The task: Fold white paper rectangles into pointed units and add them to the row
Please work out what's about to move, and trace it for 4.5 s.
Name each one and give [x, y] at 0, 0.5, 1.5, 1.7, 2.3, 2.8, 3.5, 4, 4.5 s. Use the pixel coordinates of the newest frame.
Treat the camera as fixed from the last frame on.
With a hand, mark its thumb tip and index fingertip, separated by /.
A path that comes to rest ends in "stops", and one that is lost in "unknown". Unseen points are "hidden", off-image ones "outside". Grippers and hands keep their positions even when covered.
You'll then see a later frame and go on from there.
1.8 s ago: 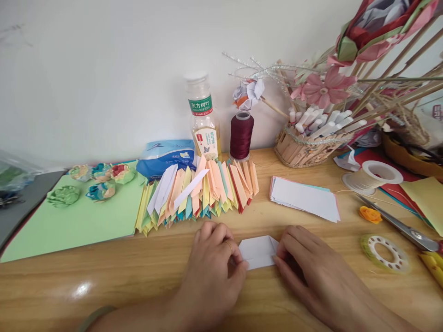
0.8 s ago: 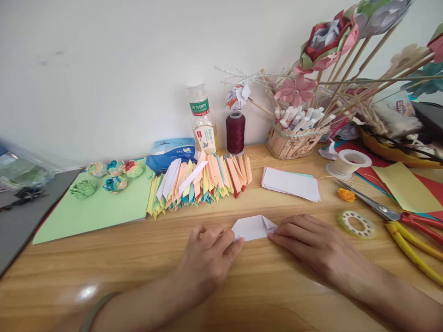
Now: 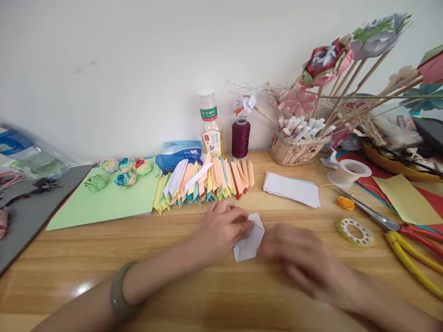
left hand: [250, 231]/[256, 225] [241, 244]/[240, 238] [233, 233]/[234, 241] [233, 232]/[232, 240] [234, 233]/[246, 234] [223, 245]/[240, 237] [233, 236]/[238, 235] [242, 237]/[240, 241] [237, 231]/[236, 238]
right hand: [278, 258]/[255, 260] [273, 242]/[260, 235] [264, 228]/[265, 236] [264, 229]/[266, 237] [266, 235]/[253, 228] [280, 249]/[254, 233] [282, 250]/[254, 233] [275, 244]/[260, 235] [262, 229]/[262, 236]

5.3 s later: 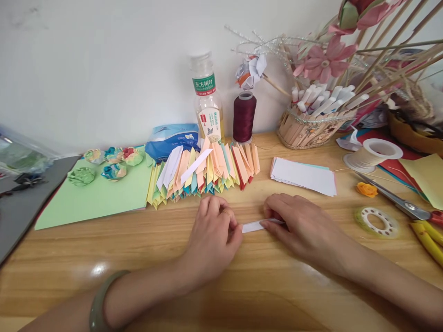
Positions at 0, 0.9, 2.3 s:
white paper rectangle: [253, 226] [255, 225] [261, 249]
left hand: [236, 223]/[233, 232] [229, 225]/[236, 219] [254, 248]/[256, 254]
right hand: [267, 218]/[271, 223] [281, 209]/[271, 206] [272, 252]/[259, 255]

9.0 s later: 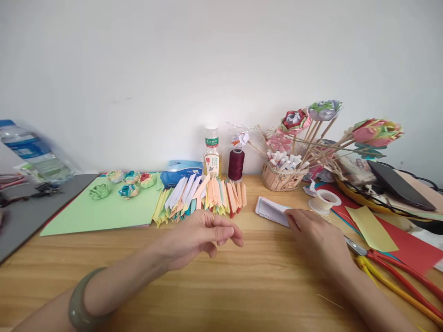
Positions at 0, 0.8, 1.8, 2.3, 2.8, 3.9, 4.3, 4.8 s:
white paper rectangle: [274, 210] [273, 216] [243, 250] [243, 247] [243, 248] [240, 246] [238, 247] [240, 239]
left hand: [241, 233]/[240, 242] [235, 237]/[229, 242] [225, 248]/[228, 252] [222, 249]/[224, 250] [221, 248]/[224, 253] [219, 279]/[220, 263] [210, 263]/[212, 261] [218, 258]/[234, 243]
right hand: [294, 219]/[287, 217] [279, 226]/[277, 225] [259, 247]/[258, 246] [259, 238]/[260, 239] [257, 238]/[260, 238] [272, 257]/[254, 255] [287, 252]/[271, 251] [257, 248]/[260, 255]

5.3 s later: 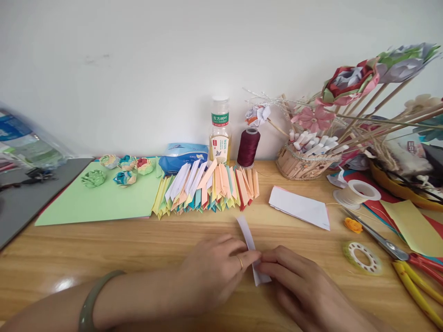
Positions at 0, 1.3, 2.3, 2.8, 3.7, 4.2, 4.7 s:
white paper rectangle: [253, 251] [265, 250] [269, 250] [267, 249] [271, 252] [272, 267] [247, 293]
left hand: [245, 266]/[261, 254] [243, 263]/[247, 270] [246, 271]/[245, 265] [242, 265]/[251, 253] [246, 264]/[253, 251] [242, 262]/[251, 257] [245, 269]/[250, 261]
right hand: [277, 276]/[255, 274] [265, 263]/[266, 276] [268, 274]/[257, 274] [269, 270]/[254, 264] [273, 281]/[256, 273] [275, 255]/[260, 241] [263, 262]/[271, 276]

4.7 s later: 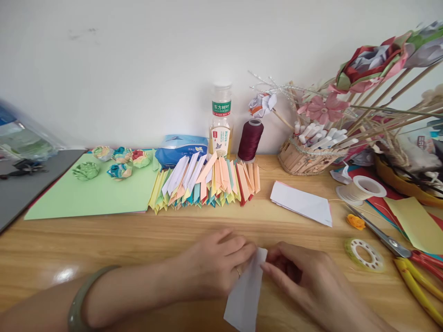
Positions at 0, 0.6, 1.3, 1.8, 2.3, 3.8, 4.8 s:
white paper rectangle: [246, 290] [276, 289] [276, 291] [276, 292] [273, 290] [258, 242] [260, 255]
left hand: [245, 265]/[250, 258] [247, 267]/[252, 258] [248, 263]/[257, 258] [247, 261]/[256, 256] [244, 255]/[257, 251] [251, 279]/[250, 276] [245, 259]/[244, 256]
right hand: [264, 259]/[272, 273] [272, 253]/[262, 254] [279, 263]/[260, 258] [281, 262]/[267, 264] [280, 284]/[279, 297] [265, 257]/[270, 269] [267, 285]/[258, 283]

